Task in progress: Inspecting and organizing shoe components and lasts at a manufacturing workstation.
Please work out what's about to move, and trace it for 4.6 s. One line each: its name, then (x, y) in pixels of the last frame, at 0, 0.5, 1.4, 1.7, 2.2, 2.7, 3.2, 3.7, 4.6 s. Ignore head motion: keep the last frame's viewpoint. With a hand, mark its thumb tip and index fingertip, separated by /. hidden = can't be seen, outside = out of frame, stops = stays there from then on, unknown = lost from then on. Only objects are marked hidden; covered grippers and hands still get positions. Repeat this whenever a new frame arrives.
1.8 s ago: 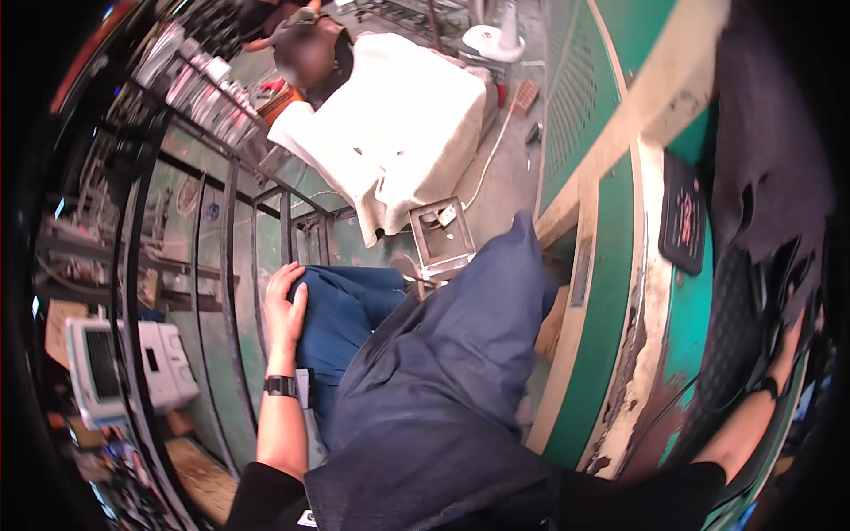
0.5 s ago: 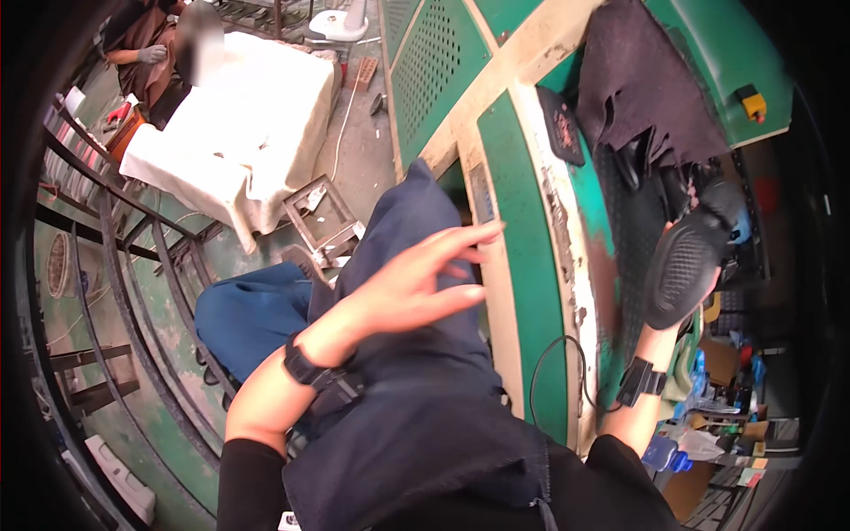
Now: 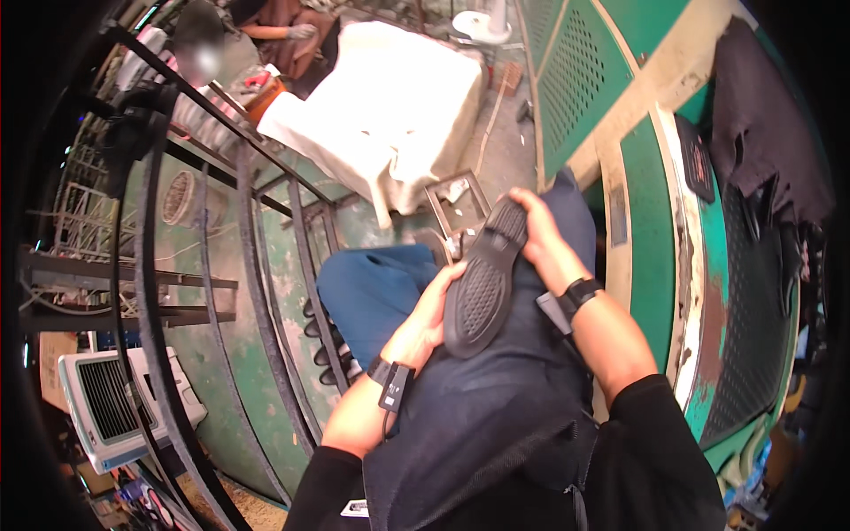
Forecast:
black leather shoe: (483, 276) (444, 292) (450, 307) (449, 285) (438, 257) (442, 285) (404, 261) (295, 338) (359, 341)
olive green shoe last: hidden hidden hidden hidden hidden hidden (493, 233) (411, 139) hidden
left hand: (463, 267)/(491, 268) (407, 219)/(414, 212) (429, 213)/(452, 214) (423, 212)/(444, 214) (410, 231)/(439, 212) (397, 262)/(418, 235) (369, 325)/(404, 258) (294, 392)/(289, 330) (354, 341)/(352, 330)
right hand: (520, 191)/(509, 198) (447, 217)/(436, 225) (435, 230)/(430, 227) (458, 195)/(443, 212) (473, 172)/(450, 190) (470, 162)/(440, 179) (504, 210)/(478, 226) (447, 144)/(423, 155) (413, 269)/(409, 267)

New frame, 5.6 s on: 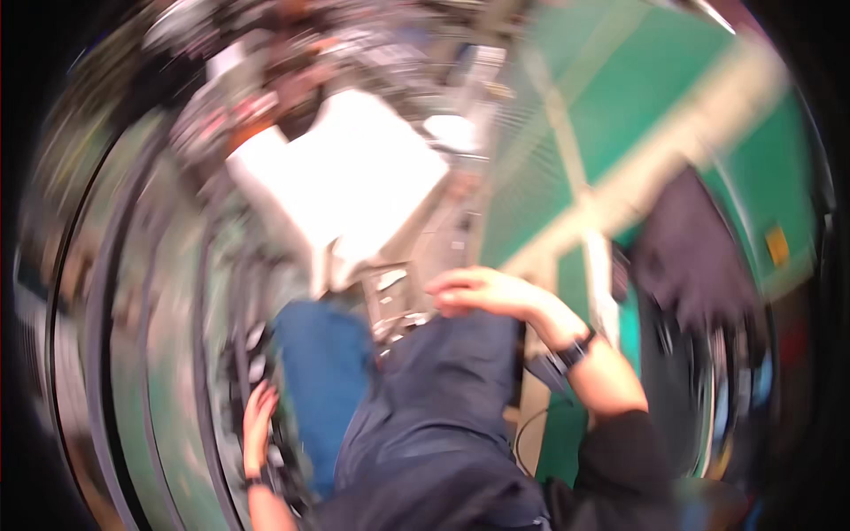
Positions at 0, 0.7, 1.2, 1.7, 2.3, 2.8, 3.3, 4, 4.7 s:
black leather shoe: hidden hidden hidden hidden hidden (478, 353) (413, 354) (395, 371) (395, 339)
left hand: (275, 394)/(271, 379) (333, 321)/(332, 297) (350, 322)/(349, 302) (346, 326)/(342, 308) (524, 334)/(546, 290) (468, 343)/(480, 341) (392, 326)/(393, 320) (400, 290)/(411, 298) (389, 315)/(414, 322)
right hand: (458, 299)/(442, 290) (722, 371)/(721, 371) unknown

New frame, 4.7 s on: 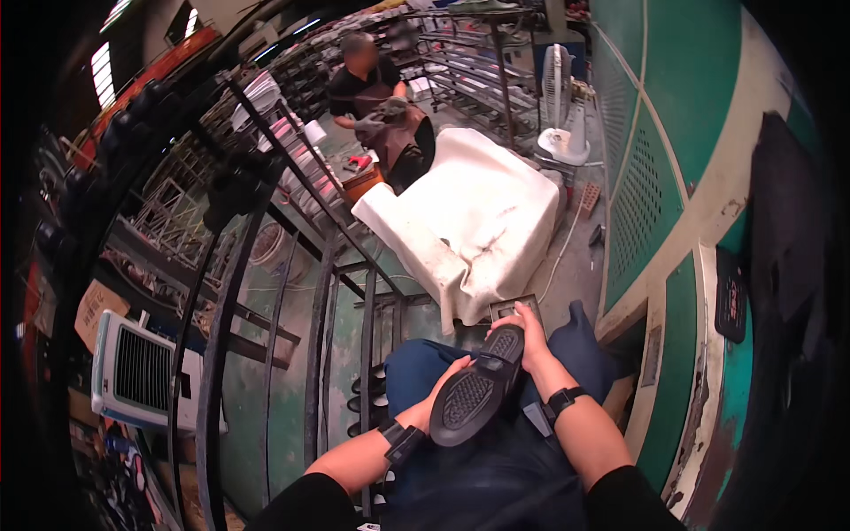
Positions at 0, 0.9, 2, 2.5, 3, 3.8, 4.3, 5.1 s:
black leather shoe: (478, 385) (469, 395) (371, 336) (326, 410) (370, 402) (373, 517) hidden hidden
olive green shoe last: hidden hidden (491, 336) (435, 229) hidden hidden hidden hidden
left hand: (470, 364)/(494, 369) (487, 432)/(490, 402) (331, 403)/(415, 334) (326, 462)/(317, 396) (355, 410)/(360, 397) outside (411, 484)/(407, 478) (405, 360)/(402, 340)
right hand: (519, 305)/(496, 325) (506, 305)/(487, 320) (541, 360)/(488, 377) (460, 293)/(438, 312) (389, 391)/(388, 384) (491, 358)/(496, 357) (503, 344)/(502, 335) unknown

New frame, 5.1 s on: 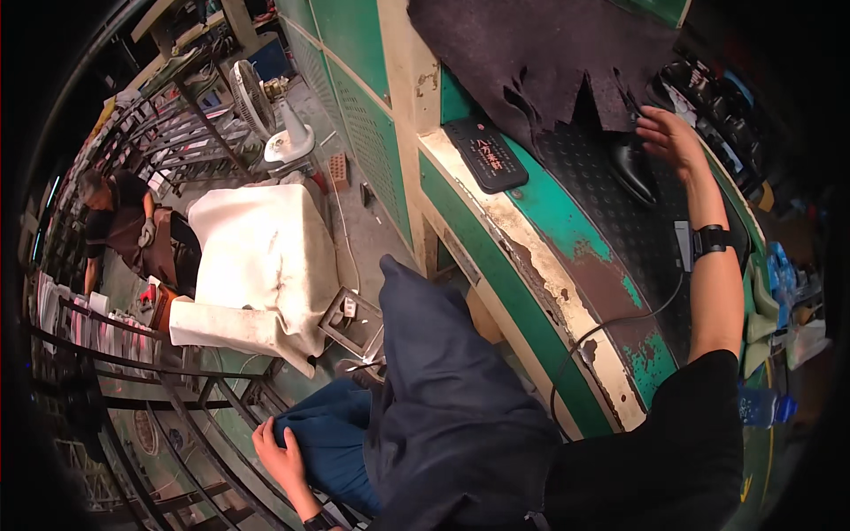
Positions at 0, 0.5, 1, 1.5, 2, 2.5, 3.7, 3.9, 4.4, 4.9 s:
black leather shoe: (632, 170) (627, 157) (632, 172) (630, 151) (672, 182) (392, 379) (375, 425) (373, 422) (337, 381) (358, 419)
left hand: (287, 432)/(272, 420) (284, 426)/(270, 415) (282, 422)/(270, 412) (285, 412)/(278, 400) (426, 393)/(409, 311) (341, 409)/(372, 389) (312, 367)/(332, 350) (309, 367)/(329, 349) (289, 401)/(320, 362) (309, 438)/(320, 409)
right hand: (652, 109)/(640, 109) (620, 96)/(624, 99) (620, 127)/(639, 122) (619, 122)/(629, 116) (662, 163)/(605, 148) (381, 299)/(373, 306) (322, 384)/(320, 379) (320, 374)/(318, 374) (330, 299)/(321, 325) (323, 317)/(314, 331)

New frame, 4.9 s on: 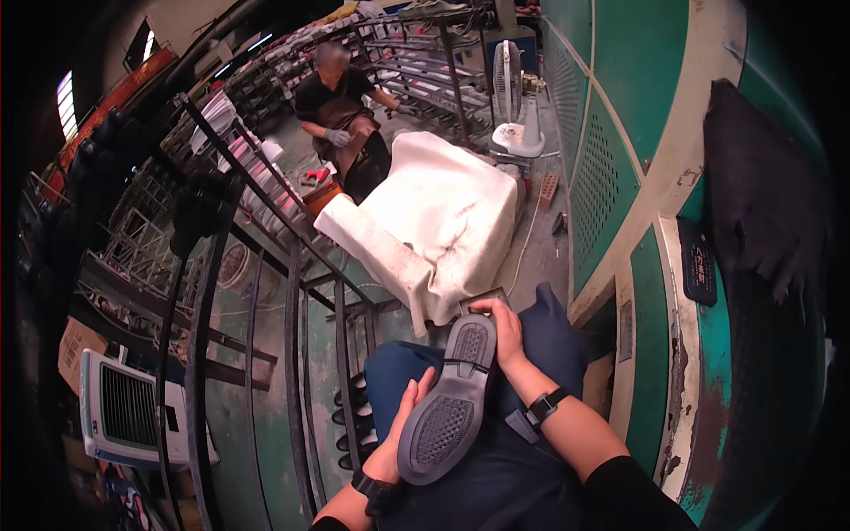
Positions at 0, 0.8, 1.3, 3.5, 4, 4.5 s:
black leather shoe: (449, 398) (295, 406) (358, 426) (313, 356) stops
olive green shoe last: hidden (414, 323) (340, 264) hidden hidden hidden
left hand: (404, 384)/(428, 368) (290, 453)/(315, 388) (350, 443)/(329, 422) (395, 365)/(392, 347) stops
right hand: (491, 300)/(472, 306) (446, 325)/(434, 327) (348, 415)/(351, 396) unknown

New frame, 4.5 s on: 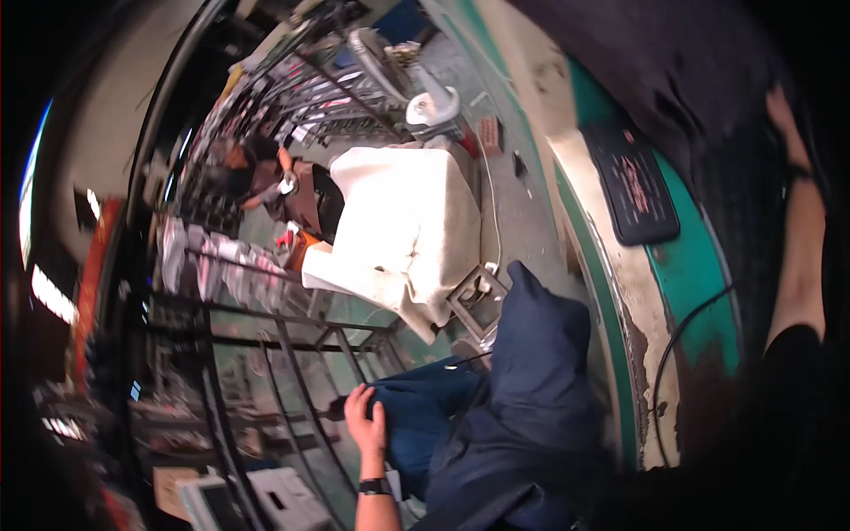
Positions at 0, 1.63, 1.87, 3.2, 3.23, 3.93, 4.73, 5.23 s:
black leather shoe: hidden (462, 404) (454, 411) (431, 406) (430, 406) (433, 429) (293, 471) (330, 471)
olive green shoe last: hidden hidden hidden hidden hidden hidden (348, 403) (301, 346)
left hand: (380, 403)/(372, 389) (430, 414)/(449, 401) (420, 420)/(438, 401) (417, 400)/(436, 388) (415, 409)/(435, 394) (399, 440)/(447, 428) (302, 509)/(312, 445) (340, 494)/(310, 482)

